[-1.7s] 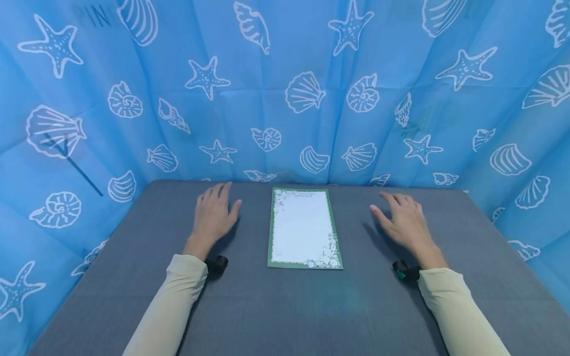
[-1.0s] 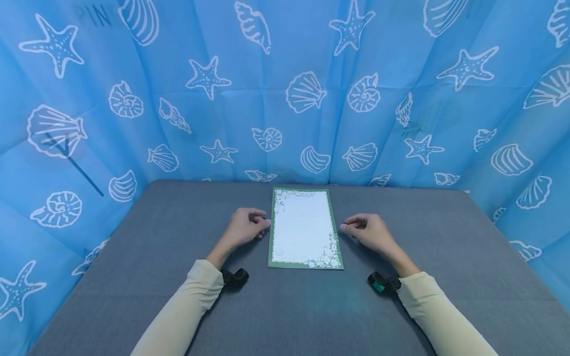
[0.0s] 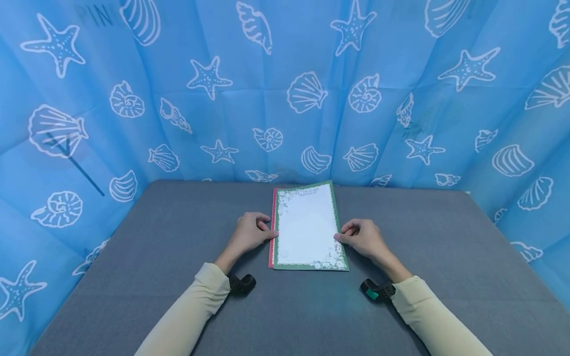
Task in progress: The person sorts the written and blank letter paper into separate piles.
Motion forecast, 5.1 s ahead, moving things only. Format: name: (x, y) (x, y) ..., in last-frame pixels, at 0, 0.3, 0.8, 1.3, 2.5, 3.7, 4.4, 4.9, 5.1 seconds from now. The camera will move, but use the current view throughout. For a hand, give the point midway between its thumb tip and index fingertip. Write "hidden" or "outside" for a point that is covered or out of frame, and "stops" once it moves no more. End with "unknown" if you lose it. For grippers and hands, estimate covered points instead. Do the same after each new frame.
green-bordered written letter paper: (308, 226) (308, 223) (305, 214) (298, 205) (234, 217) (234, 222) stops
left hand: (280, 227) (280, 226) (281, 216) (270, 204) (212, 207) (209, 218) (243, 210) (270, 214) (277, 218)
right hand: (345, 236) (346, 235) (345, 228) (337, 215) (268, 220) (268, 226) (290, 221) (317, 219) (328, 217)

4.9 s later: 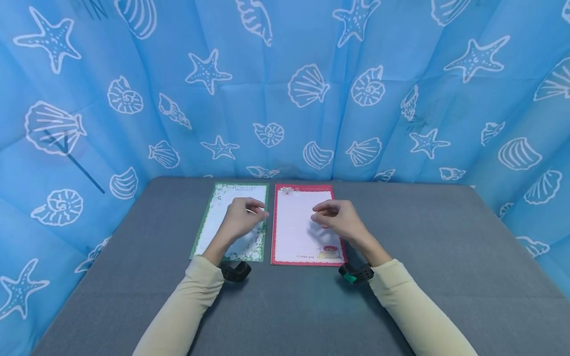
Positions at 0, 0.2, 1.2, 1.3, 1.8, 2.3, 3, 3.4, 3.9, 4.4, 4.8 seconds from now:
red-bordered blank letter paper: (305, 222) (305, 222) (307, 223) (307, 223) (307, 222) (307, 217) (314, 211) (337, 209) (367, 212) (382, 221) (385, 226)
left hand: (272, 211) (278, 215) (284, 227) (284, 227) (285, 226) (284, 223) (289, 212) (311, 210) (341, 211) (355, 218) (356, 226)
right hand: (319, 215) (330, 213) (343, 222) (344, 223) (345, 222) (344, 217) (351, 211) (373, 207) (402, 208) (418, 218) (420, 224)

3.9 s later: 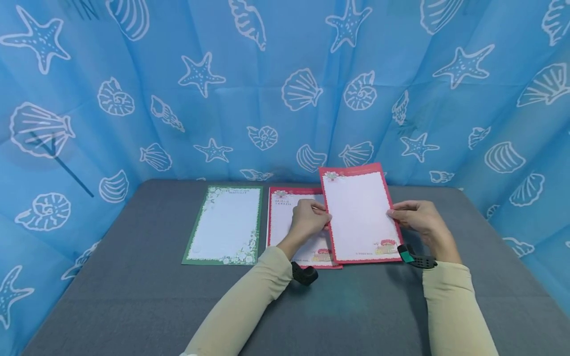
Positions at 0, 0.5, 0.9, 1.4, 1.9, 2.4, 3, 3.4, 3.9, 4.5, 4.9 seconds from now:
red-bordered blank letter paper: (360, 215) (374, 223) (377, 228) stops
red-bordered written letter paper: (289, 222) (289, 222) (289, 222) (289, 222) (289, 222) (289, 222) (289, 222) (289, 222) (289, 222) (301, 226) (301, 225)
left hand: (335, 214) (349, 220) (349, 228) (351, 229) (349, 225) (329, 213) (298, 209) (281, 209) (275, 215) stops
right hand: (394, 210) (410, 220) (411, 226) (412, 227) (411, 220) (387, 214) (355, 219) (342, 220) (336, 224) stops

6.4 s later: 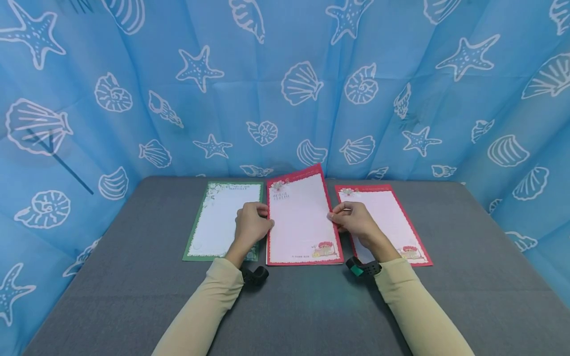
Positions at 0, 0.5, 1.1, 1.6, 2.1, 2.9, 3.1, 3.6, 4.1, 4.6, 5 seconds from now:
red-bordered written letter paper: (300, 218) (300, 209) (280, 207) (249, 209) (232, 216) (231, 220) stops
left hand: (276, 213) (274, 208) (252, 204) (221, 204) (205, 209) (206, 219) (205, 218) (207, 214) (246, 206) (274, 212) (276, 215)
right hand: (336, 216) (337, 210) (317, 207) (285, 207) (268, 213) (265, 223) (265, 222) (268, 217) (296, 209) (329, 207) (336, 209)

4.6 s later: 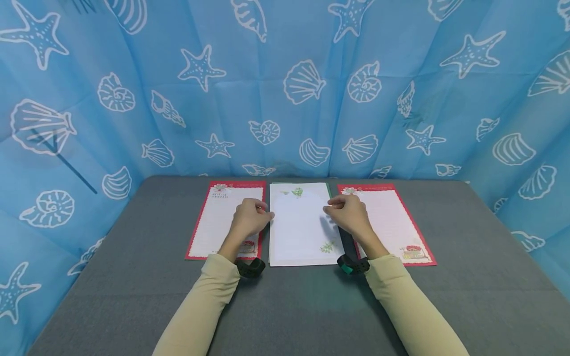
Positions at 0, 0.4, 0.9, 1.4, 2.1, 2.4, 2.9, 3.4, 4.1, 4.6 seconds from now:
white letter paper with plant motifs: (303, 222) (303, 222) (303, 223) (304, 222) (308, 219) (319, 214) (347, 212) (370, 218) (380, 222) (381, 223)
left hand: (276, 211) (278, 215) (279, 216) (281, 212) (283, 211) (295, 207) (322, 205) (343, 211) (350, 220) (357, 215)
right hand: (332, 207) (338, 208) (339, 215) (340, 212) (343, 208) (355, 202) (382, 202) (404, 209) (418, 217) (419, 220)

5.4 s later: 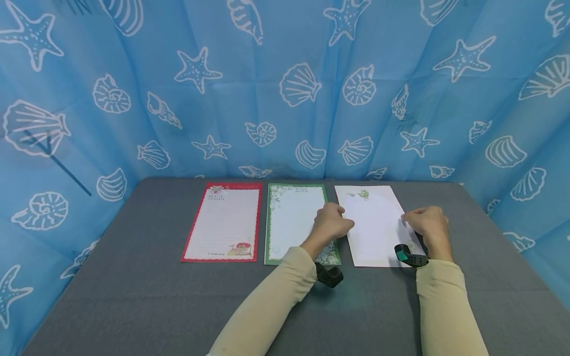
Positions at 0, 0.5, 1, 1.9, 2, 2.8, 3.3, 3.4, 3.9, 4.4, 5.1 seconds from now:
green-bordered written letter paper: (298, 222) (298, 222) (298, 222) (298, 222) (298, 222) (299, 223) (300, 222) (299, 221) (277, 216) (248, 216) (232, 219)
left hand: (353, 216) (338, 210) (307, 204) (274, 207) (275, 209) (278, 215) (277, 211) (275, 211) (253, 208) (220, 208) (204, 208)
right hand: (414, 220) (401, 211) (371, 206) (339, 213) (338, 214) (335, 215) (334, 211) (333, 210) (311, 207) (283, 208) (268, 212)

